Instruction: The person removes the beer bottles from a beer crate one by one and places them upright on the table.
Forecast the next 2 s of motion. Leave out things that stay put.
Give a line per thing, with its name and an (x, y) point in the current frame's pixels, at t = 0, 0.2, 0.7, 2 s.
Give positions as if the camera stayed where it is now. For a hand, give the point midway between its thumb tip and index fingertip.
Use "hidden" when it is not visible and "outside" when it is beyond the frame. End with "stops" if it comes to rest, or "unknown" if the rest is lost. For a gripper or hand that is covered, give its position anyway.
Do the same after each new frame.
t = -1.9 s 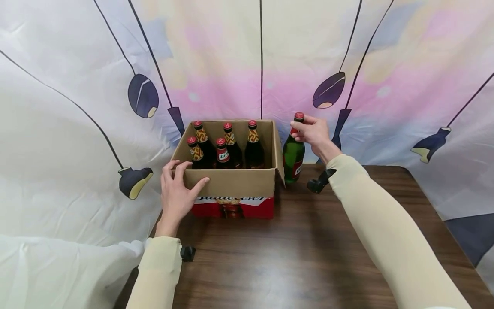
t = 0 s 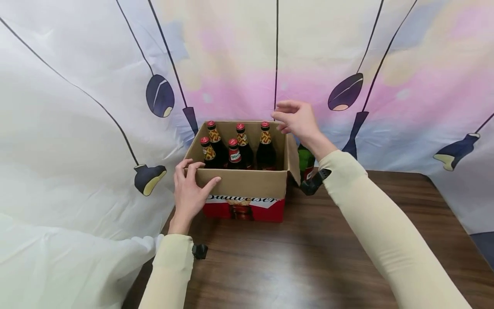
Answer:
right hand: (267, 109) (250, 123) (229, 146) (223, 134)

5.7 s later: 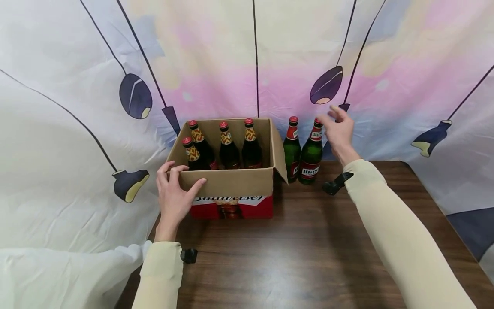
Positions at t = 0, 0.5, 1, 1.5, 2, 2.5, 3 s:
green beer bottle with gold patterned neck label: (194, 155) (194, 155) (194, 155) (194, 155) (192, 157) (193, 159) (205, 152)
right hand: (316, 109) (267, 98) (207, 131) (185, 141) (179, 150) (179, 158) (186, 144)

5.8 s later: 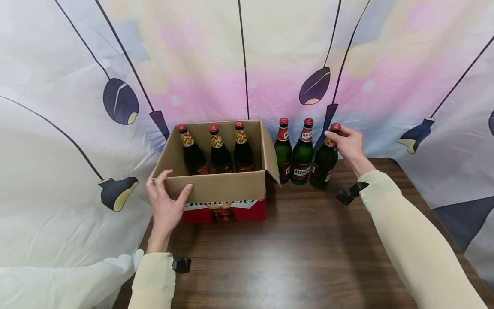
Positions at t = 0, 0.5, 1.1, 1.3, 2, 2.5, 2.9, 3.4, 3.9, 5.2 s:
right hand: (321, 129) (321, 125) (330, 116) (324, 105) (254, 123) (241, 129) (238, 130) (235, 131) (236, 135) (239, 127)

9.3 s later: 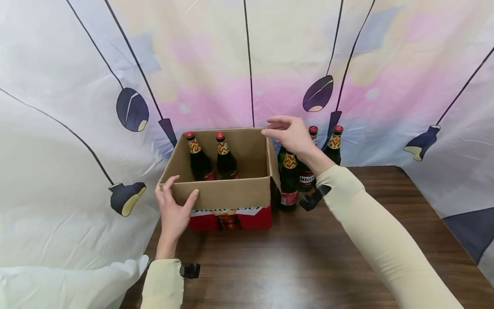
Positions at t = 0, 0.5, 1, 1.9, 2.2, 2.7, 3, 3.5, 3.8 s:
green beer bottle with gold patterned neck label: (226, 159) (226, 159) (226, 159) (223, 164) (223, 163) (222, 166) (218, 165) (225, 153) (231, 141)
right hand: (259, 125) (224, 135) (214, 142) (210, 150) (208, 154) (205, 152) (201, 147) (207, 125) (212, 103)

